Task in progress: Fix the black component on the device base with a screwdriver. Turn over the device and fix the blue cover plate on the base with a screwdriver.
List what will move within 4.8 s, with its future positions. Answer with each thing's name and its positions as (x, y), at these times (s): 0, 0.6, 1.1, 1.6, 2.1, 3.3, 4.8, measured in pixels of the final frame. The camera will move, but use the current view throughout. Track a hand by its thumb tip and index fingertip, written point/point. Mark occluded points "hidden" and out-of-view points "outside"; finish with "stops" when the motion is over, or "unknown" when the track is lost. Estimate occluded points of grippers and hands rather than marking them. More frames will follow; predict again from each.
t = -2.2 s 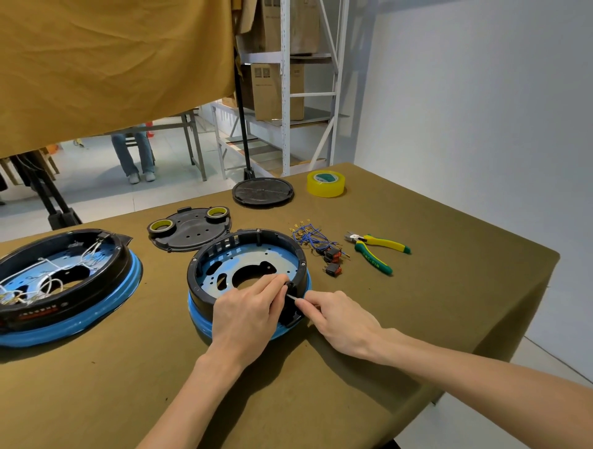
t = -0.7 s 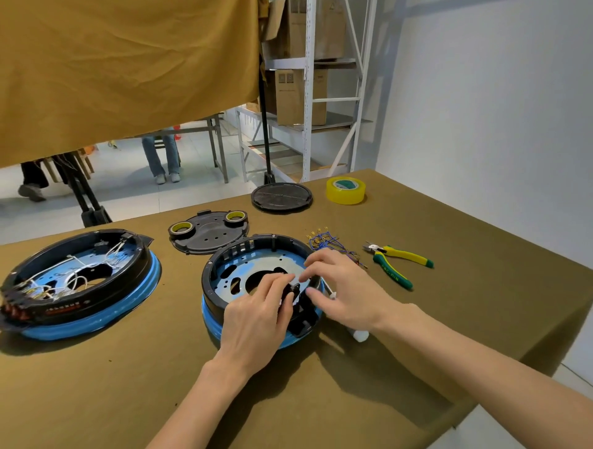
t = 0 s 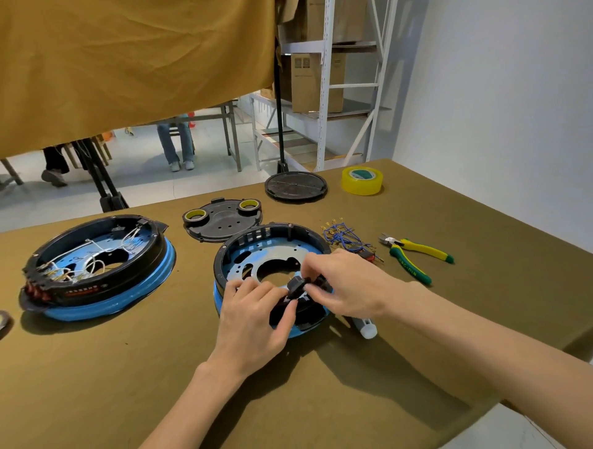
round blue and black device base: (273, 276) (273, 275) (274, 273) (273, 272) (275, 282) (278, 298) (274, 281)
small black plastic component: (296, 286) (299, 249) (355, 250) (346, 260) hidden hidden hidden
left hand: (296, 302)/(289, 296) (290, 298)/(279, 302) (290, 297)/(280, 302) (291, 297)/(281, 301) (308, 313)/(304, 303) (238, 309)/(230, 263) (247, 283)/(245, 254)
right hand: (301, 285)/(301, 277) (305, 250)/(295, 246) (357, 244)/(354, 242) (349, 260)/(347, 254) (316, 256)/(310, 242) (318, 286)/(319, 251) (289, 280)/(303, 280)

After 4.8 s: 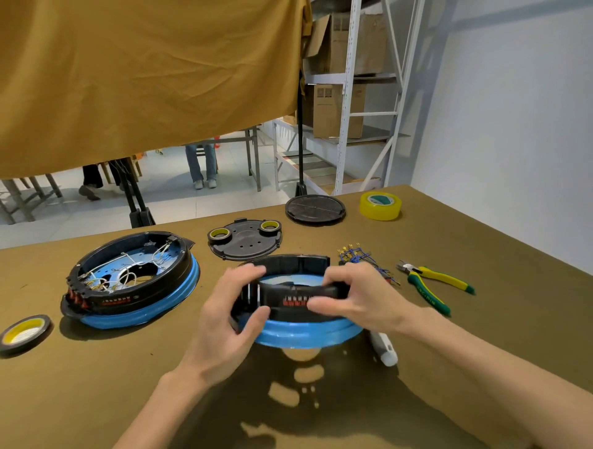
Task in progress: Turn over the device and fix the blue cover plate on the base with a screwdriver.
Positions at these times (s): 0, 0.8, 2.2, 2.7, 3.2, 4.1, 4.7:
round blue and black device base: (295, 302) (300, 325) (290, 305) (298, 288) (327, 267) (318, 279) (295, 265)
left hand: (270, 303)/(268, 275) (242, 270)/(249, 281) (221, 297)/(223, 293) (249, 282)/(236, 252) (302, 250)/(284, 215) (363, 258)/(341, 216) (255, 273)/(261, 288)
right hand: (309, 302)/(322, 303) (317, 254)/(317, 265) (282, 367)/(270, 325) (297, 307)/(278, 294) (336, 235)/(321, 227) (364, 235)/(344, 235) (268, 300)/(263, 283)

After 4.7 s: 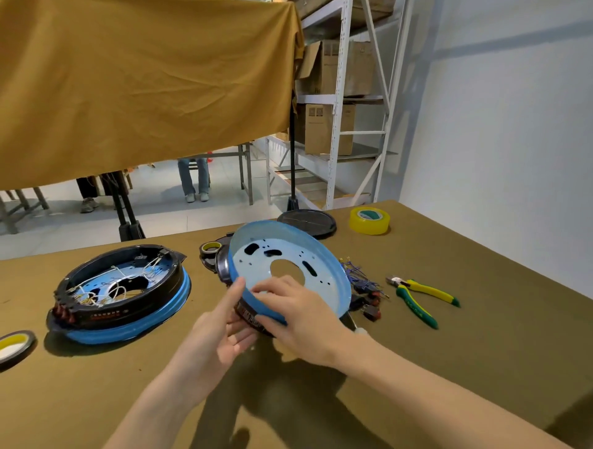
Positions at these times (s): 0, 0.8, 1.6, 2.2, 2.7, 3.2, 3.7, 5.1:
round blue and black device base: (286, 278) (274, 304) (307, 327) (318, 327) stops
gray and white screwdriver: (358, 330) (362, 345) (298, 281) (279, 258) (248, 258) (226, 255) (223, 254) (230, 253)
left hand: (248, 286)/(253, 300) (236, 317)/(226, 330) (248, 331)/(250, 345) (253, 313)/(258, 338) (254, 316)/(258, 341) stops
right hand: (260, 312)/(255, 295) (350, 336)/(366, 330) (301, 263)/(309, 252) (283, 248)/(294, 236) (244, 234)/(268, 224) (235, 241)/(257, 240) (233, 254)/(251, 241) (226, 257)/(249, 239)

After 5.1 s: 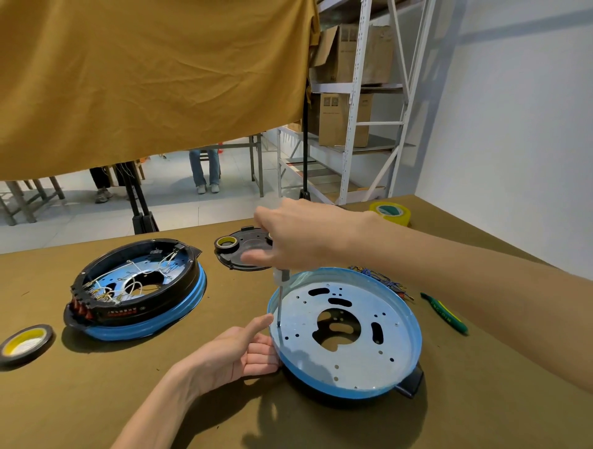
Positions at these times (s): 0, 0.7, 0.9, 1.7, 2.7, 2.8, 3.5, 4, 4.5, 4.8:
right hand: (248, 258)/(271, 237) (268, 262)/(262, 235) (261, 245)/(289, 233) (255, 241)/(294, 236) (275, 267)/(261, 243) (258, 253)/(278, 232) (264, 265)/(269, 242) (254, 245)/(283, 237) (266, 255)/(269, 241) (255, 252)/(282, 235)

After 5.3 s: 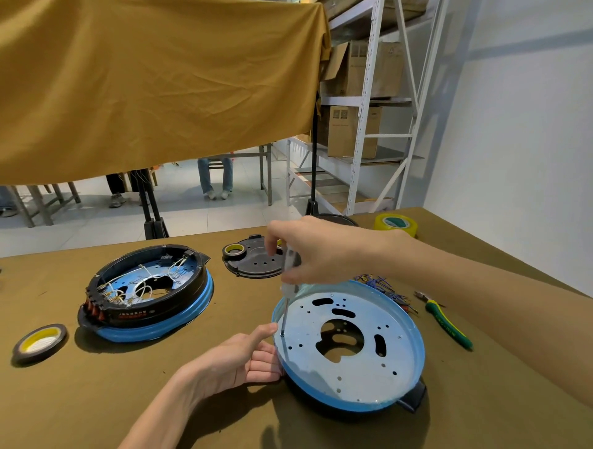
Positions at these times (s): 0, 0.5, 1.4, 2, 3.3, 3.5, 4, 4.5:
round blue and black device base: (348, 347) (347, 346) (347, 346) (303, 336) (323, 343) stops
gray and white screwdriver: (289, 276) (296, 277) (315, 288) (384, 284) (398, 343) stops
small metal screw: (283, 333) (283, 333) (283, 333) (283, 333) (252, 346) (248, 345) (254, 337) (255, 336)
left hand: (283, 331)/(281, 358) (284, 332)/(280, 356) (284, 323)/(281, 351) (247, 325)/(245, 331) (255, 323)/(263, 358) (257, 325)/(265, 358) stops
right hand: (284, 275)/(274, 256) (289, 286)/(278, 260) (297, 278)/(328, 267) (387, 269)/(383, 283) (253, 330)/(257, 329) (249, 331)/(251, 330) (250, 330)/(251, 330) (250, 332)/(252, 324)

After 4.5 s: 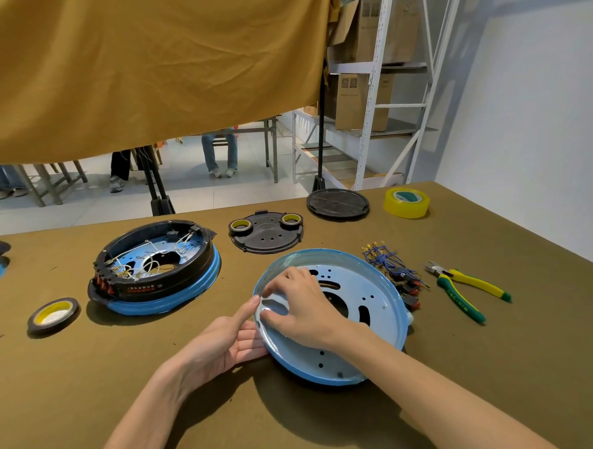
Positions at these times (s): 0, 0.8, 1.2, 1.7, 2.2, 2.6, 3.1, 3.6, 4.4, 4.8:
round blue and black device base: (330, 318) (331, 318) (330, 318) (331, 318) (331, 318) (331, 318) (330, 318) (331, 318) (292, 292) (294, 292)
small metal screw: (263, 308) (264, 309) (262, 310) (262, 309) (263, 309) (264, 310) (262, 309) (260, 302) (382, 259) (417, 304)
left hand: (264, 300)/(276, 328) (264, 301)/(275, 328) (266, 299)/(274, 327) (267, 301)/(275, 329) (265, 302)/(276, 330) (264, 300)/(276, 327) (264, 300)/(276, 327) (265, 299)/(275, 327) (232, 286)/(238, 315) (241, 292)/(243, 318)
right hand: (258, 306)/(260, 298) (258, 308)/(259, 298) (260, 307)/(257, 304) (260, 308)/(257, 305) (259, 307)/(260, 304) (264, 306)/(256, 302) (260, 305)/(256, 305) (260, 297)/(258, 297) (383, 258)/(379, 256) (417, 304)/(413, 300)

